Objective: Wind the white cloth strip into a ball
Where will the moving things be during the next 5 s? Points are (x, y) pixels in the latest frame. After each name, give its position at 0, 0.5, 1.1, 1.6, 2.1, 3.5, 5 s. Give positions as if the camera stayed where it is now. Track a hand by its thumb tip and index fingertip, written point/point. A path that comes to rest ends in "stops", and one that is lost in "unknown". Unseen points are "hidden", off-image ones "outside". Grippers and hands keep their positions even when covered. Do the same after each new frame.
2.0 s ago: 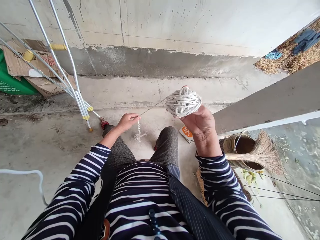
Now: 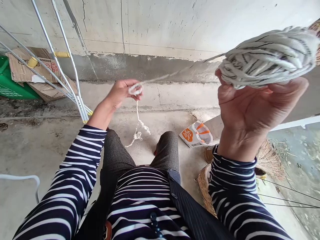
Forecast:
ball of white cloth strip: (269, 58) (175, 99) (181, 98) (228, 78) (239, 91) (152, 128) (206, 124)
left hand: (137, 88)/(138, 91) (157, 104)/(160, 105) (148, 124)/(149, 130) (129, 124)/(131, 127) (138, 118)/(139, 112) (148, 123)/(145, 129) (141, 122)/(144, 122)
right hand: (269, 76)/(265, 55) (178, 106)/(177, 87) (184, 103)/(187, 88) (227, 92)/(245, 67) (228, 103)/(251, 68) (149, 135)/(152, 123) (211, 130)/(203, 107)

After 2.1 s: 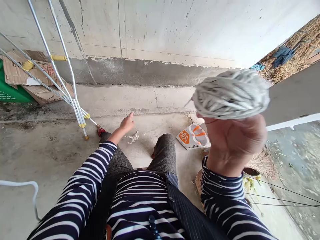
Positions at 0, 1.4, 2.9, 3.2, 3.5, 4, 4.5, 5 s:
ball of white cloth strip: (231, 95) (150, 131) (201, 126) (220, 126) (258, 116) (266, 96) (239, 93) (164, 108)
left hand: (136, 121)/(137, 115) (145, 125)/(143, 132) (139, 124)/(141, 124) (138, 125)/(140, 126) (134, 126)/(137, 125) (121, 123)/(121, 123) (114, 124)/(113, 122) (152, 115)/(154, 111)
right hand: (219, 107)/(239, 75) (147, 137)/(149, 126) (206, 132)/(198, 110) (232, 133)/(220, 108) (264, 125)/(257, 94) (265, 110)/(267, 99) (232, 107)/(237, 88) (167, 113)/(166, 100)

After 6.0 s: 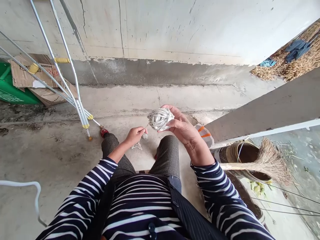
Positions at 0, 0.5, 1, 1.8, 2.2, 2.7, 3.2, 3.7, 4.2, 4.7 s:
ball of white cloth strip: (160, 119) (168, 107) (155, 103) (161, 101) (163, 100) (152, 118) (147, 142) (153, 136) (192, 101) (248, 70)
left hand: (145, 130)/(147, 134) (141, 136)/(141, 140) (141, 128)/(141, 122) (148, 128)/(149, 133) (147, 134)/(147, 139) (147, 135)/(146, 145) (146, 130)/(141, 137) (149, 135)/(147, 138) (142, 131)/(143, 135) (139, 133)/(139, 134)
right hand: (166, 124)/(164, 109) (171, 115)/(173, 97) (160, 110)/(161, 92) (160, 110)/(165, 95) (159, 108)/(167, 95) (153, 125)/(151, 113) (150, 148)/(147, 135) (159, 139)/(154, 129) (199, 111)/(202, 86) (251, 87)/(269, 52)

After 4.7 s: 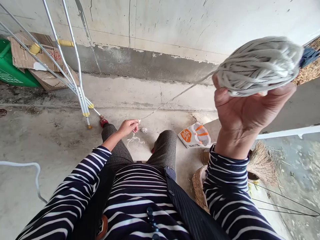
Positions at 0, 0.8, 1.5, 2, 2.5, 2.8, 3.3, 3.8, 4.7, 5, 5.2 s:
ball of white cloth strip: (259, 66) (158, 101) (180, 88) (214, 67) (258, 38) (221, 53) (160, 93) (190, 74) (171, 89) (160, 98) (166, 95)
left hand: (140, 124)/(139, 125) (154, 106)/(152, 112) (149, 120)/(148, 127) (141, 127)/(142, 132) (139, 132)/(140, 135) (137, 132)/(140, 131) (159, 103)/(157, 109) (146, 124)/(147, 129) (145, 114)/(145, 105) (158, 109)/(156, 115) (156, 123)/(153, 131)
right hand: (262, 79)/(285, 46) (164, 103)/(164, 92) (186, 90)/(185, 83) (226, 72)/(220, 69) (272, 46)/(260, 39) (234, 58)/(226, 46) (168, 92)/(164, 83) (199, 76)/(193, 67) (177, 91)/(180, 81) (158, 104)/(167, 90) (160, 101)/(173, 90)

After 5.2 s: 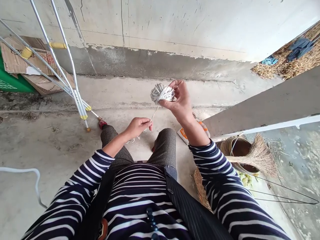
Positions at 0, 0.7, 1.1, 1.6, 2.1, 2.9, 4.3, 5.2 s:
ball of white cloth strip: (162, 94) (149, 128) (149, 132) (175, 127) (194, 128) (161, 120) (157, 103) (161, 102)
left hand: (153, 123)/(151, 131) (137, 113)/(137, 121) (147, 121)/(144, 126) (138, 134)/(138, 137) (130, 119)/(131, 121) (152, 123)/(153, 125) (141, 133)/(141, 136) (149, 134)/(145, 142)
right hand: (157, 100)/(169, 89) (150, 134)/(149, 122) (152, 138)/(148, 120) (177, 133)/(177, 119) (198, 136)/(196, 118) (162, 127)/(163, 110) (160, 113)/(163, 88) (156, 108)/(161, 96)

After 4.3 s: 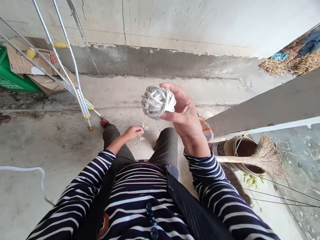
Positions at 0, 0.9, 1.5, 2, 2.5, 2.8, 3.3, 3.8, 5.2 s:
ball of white cloth strip: (158, 103) (162, 101) (150, 134) (182, 111) (211, 90) (221, 87) (248, 60) outside (189, 71)
left hand: (143, 132)/(143, 135) (149, 134)/(146, 142) (146, 122)/(143, 128) (141, 127)/(139, 128) (134, 125)/(135, 125) (128, 124)/(129, 121) (121, 125)/(123, 126) (127, 127)/(126, 127) (142, 126)/(142, 133)
right hand: (159, 114)/(163, 88) (157, 107)/(163, 95) (155, 140)/(149, 122) (186, 120)/(182, 99) (211, 101)/(217, 84) (222, 96)/(227, 82) (245, 77)/(258, 59) (298, 42)/(313, 22) (197, 75)/(195, 61)

